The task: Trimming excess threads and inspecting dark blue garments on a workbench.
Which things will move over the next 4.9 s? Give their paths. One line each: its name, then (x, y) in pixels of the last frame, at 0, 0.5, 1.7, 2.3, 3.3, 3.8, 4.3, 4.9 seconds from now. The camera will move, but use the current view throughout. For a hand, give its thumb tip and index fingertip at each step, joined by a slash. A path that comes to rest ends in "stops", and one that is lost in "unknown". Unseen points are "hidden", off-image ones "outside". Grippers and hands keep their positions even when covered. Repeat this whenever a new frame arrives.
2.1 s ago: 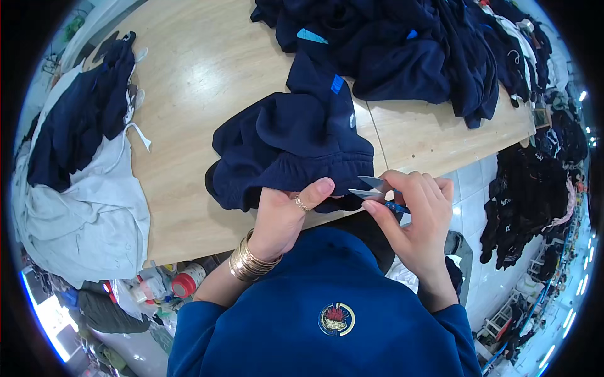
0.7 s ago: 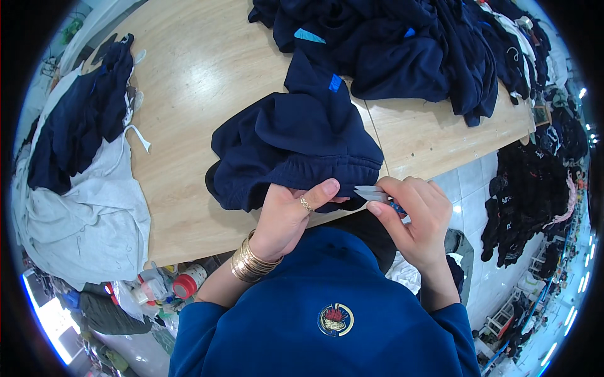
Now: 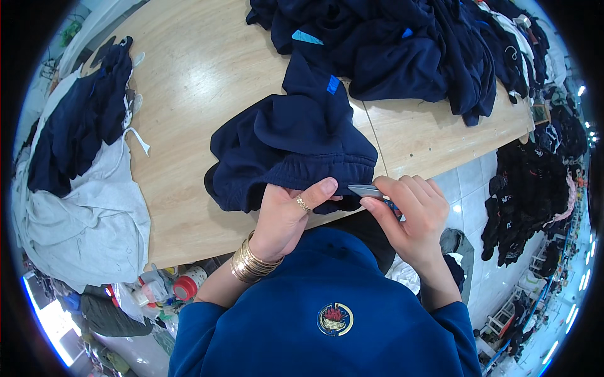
navy blue garment: (293, 143) (294, 142) (290, 145) (292, 144) (256, 166) (234, 153) (224, 159) (226, 156)
blue-handled thread snips: (376, 194) (378, 218) (375, 186) (374, 184) (412, 139) (346, 54) (378, 181) (354, 168)
left hand: (330, 183)/(333, 161) (325, 185)/(330, 168) (334, 191)/(320, 154) (333, 189)/(317, 153) (159, 209)/(167, 194) (118, 181)/(119, 167) (130, 207)/(120, 201) (282, 160)/(275, 146)
right hand: (362, 201)/(379, 187) (354, 198)/(356, 188) (361, 190)/(382, 177) (360, 188)/(381, 177) (395, 132)/(395, 128) (325, 66)/(328, 60) (365, 183)/(367, 175) (340, 166)/(345, 166)

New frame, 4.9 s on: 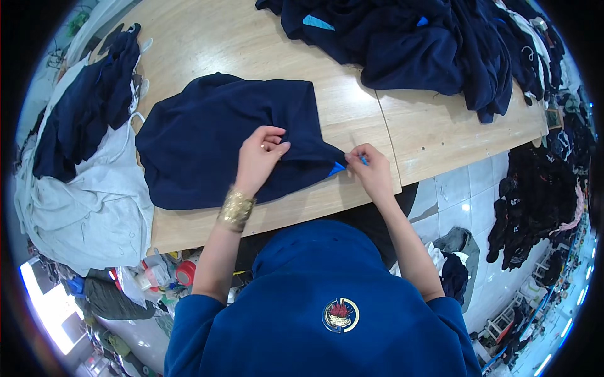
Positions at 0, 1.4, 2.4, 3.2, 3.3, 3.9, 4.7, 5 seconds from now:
navy blue garment: (231, 141) (218, 141) (211, 140) (216, 136) (217, 135) (229, 147) (240, 149) (241, 148)
blue-handled thread snips: (362, 157) (299, 143) (385, 124) (330, 118) (333, 118) (363, 134) (392, 159) (394, 164)
left hand: (288, 147)/(282, 131) (258, 128)/(259, 129) (236, 131)/(243, 127) (214, 150)/(221, 148) (215, 151)/(221, 150) (283, 166)/(299, 170) (309, 179)/(323, 174) (302, 166)/(320, 164)
right hand: (348, 155)/(353, 156) (292, 145)/(294, 135) (363, 120)/(370, 102) (305, 128)/(307, 128) (307, 129)/(310, 129) (339, 144)/(338, 139) (363, 163)/(360, 167) (363, 167)/(361, 173)

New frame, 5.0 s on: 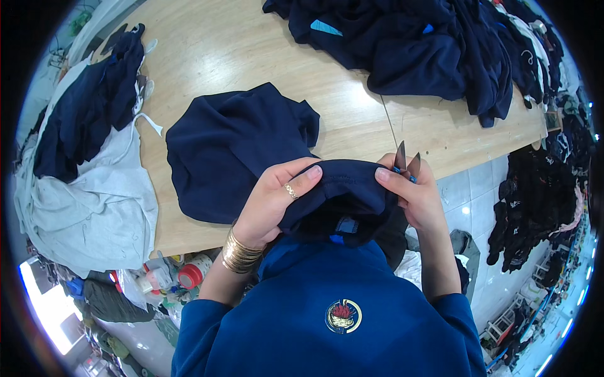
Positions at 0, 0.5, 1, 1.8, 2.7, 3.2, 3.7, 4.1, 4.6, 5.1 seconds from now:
navy blue garment: (255, 151) (257, 153) (256, 152) (256, 152) (252, 154) (252, 154) (252, 154) (252, 155) (249, 152) (242, 153)
blue-handled thread snips: (406, 169) (411, 167) (386, 189) (391, 188) (379, 194) (378, 193) (376, 192) (372, 194) (414, 177) (380, 199)
left hand: (318, 170)/(334, 168) (320, 173)/(335, 168) (330, 184)/(345, 167) (337, 184)/(349, 160) (340, 181)/(344, 145) (340, 179)/(343, 141) (338, 183)/(339, 134) (337, 181)/(339, 133) (326, 186)/(334, 147) (329, 178)/(326, 133)
right hand: (377, 172)/(374, 177) (385, 167)/(397, 146) (375, 195)/(385, 179) (376, 195)/(390, 176) (372, 205)/(383, 188) (374, 202)/(387, 186) (376, 205)/(385, 180) (372, 202)/(384, 189) (384, 190)/(389, 182) (359, 214)/(385, 188)

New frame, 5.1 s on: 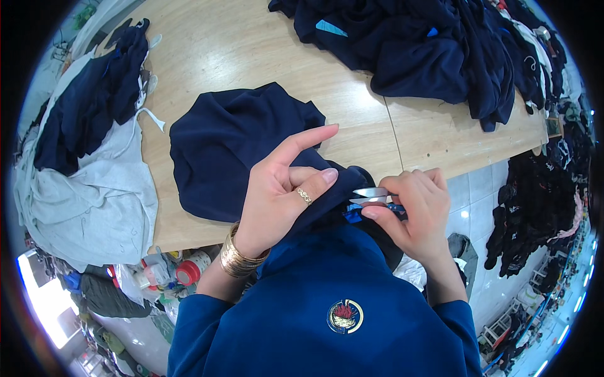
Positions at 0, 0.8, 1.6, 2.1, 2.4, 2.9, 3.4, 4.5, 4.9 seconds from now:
navy blue garment: (245, 149) (247, 151) (248, 148) (248, 147) (250, 147) (248, 147) (243, 149) (241, 148) (276, 155)
blue-handled thread snips: (381, 199) (376, 189) (383, 177) (382, 176) (400, 195) (399, 174) (369, 198) (460, 161) (411, 157)
left hand: (332, 177)/(330, 132) (329, 171)/(307, 115) (326, 175)/(300, 115) (324, 174)/(300, 117) (331, 181)/(314, 117) (319, 185)/(315, 120) (320, 189)/(318, 120) (319, 174)/(317, 118) (266, 149)/(264, 108)
right hand: (361, 213)/(387, 187) (353, 199)/(377, 183) (362, 181)/(381, 175) (363, 183)/(383, 171) (356, 195)/(368, 163) (379, 184)/(393, 166) (356, 214)/(373, 190) (427, 159)/(427, 150) (386, 167)/(386, 161)

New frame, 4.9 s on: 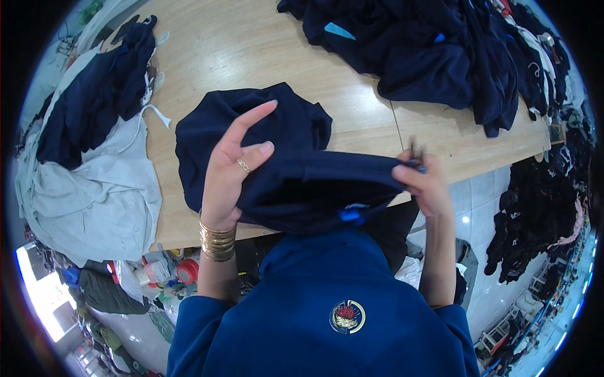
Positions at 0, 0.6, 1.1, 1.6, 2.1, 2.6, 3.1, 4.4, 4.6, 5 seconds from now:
navy blue garment: (283, 156) (287, 161) (272, 140) (258, 146) (265, 149) (257, 148) stops
blue-handled thread snips: (415, 160) (440, 148) (454, 154) (446, 162) (426, 172) (375, 198) (370, 196) (366, 198) (368, 196) (363, 197)
left hand: (274, 150)/(273, 108) (275, 176)/(285, 147) (291, 185)/(311, 163) (322, 188)/(326, 175) (333, 194)/(332, 180) (334, 198)/(333, 185) (335, 201)/(336, 185) unknown
right hand: (391, 170)/(391, 164) (420, 145)/(418, 147) (431, 152)/(427, 152) (426, 159)/(422, 163) (399, 173)/(402, 175) (356, 209)/(371, 191) (353, 206)/(369, 190) (353, 208)/(372, 193) (355, 206)/(375, 192) (351, 209)/(371, 193)

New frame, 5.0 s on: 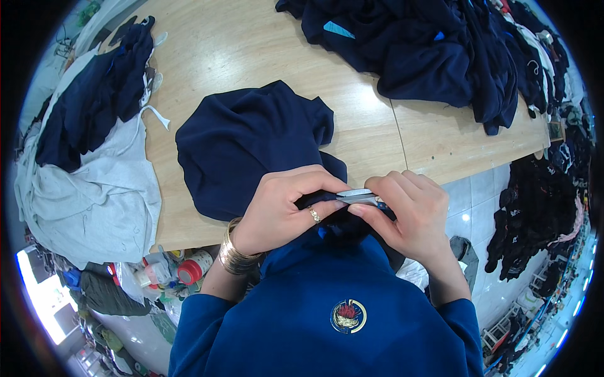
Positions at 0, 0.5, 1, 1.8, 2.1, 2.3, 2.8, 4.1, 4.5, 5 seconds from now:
navy blue garment: (257, 148) (255, 148) (252, 156) (293, 137) (297, 137) (297, 132) (310, 125) (307, 124) (307, 133) (308, 134)
blue-handled thread snips: (365, 197) (369, 205) (379, 124) (368, 211) (383, 177) (363, 199) (412, 157) (424, 167) (420, 169) (421, 157)
left hand: (335, 206)/(342, 193) (325, 203)/(335, 187) (216, 202)/(215, 191) (196, 162)/(193, 145) (250, 183)/(240, 182) (290, 176)/(291, 182) (332, 169)/(335, 149) (314, 166)/(332, 156) (329, 206)/(338, 201) (294, 163)/(306, 156)
right hand: (354, 210)/(373, 193) (351, 214)/(357, 191) (351, 129)/(359, 110) (370, 211)/(367, 209) (373, 179)/(372, 174) (331, 198)/(332, 182) (396, 153)/(397, 161) (415, 152)/(410, 163) (402, 166)/(406, 172) (401, 149)/(405, 139)

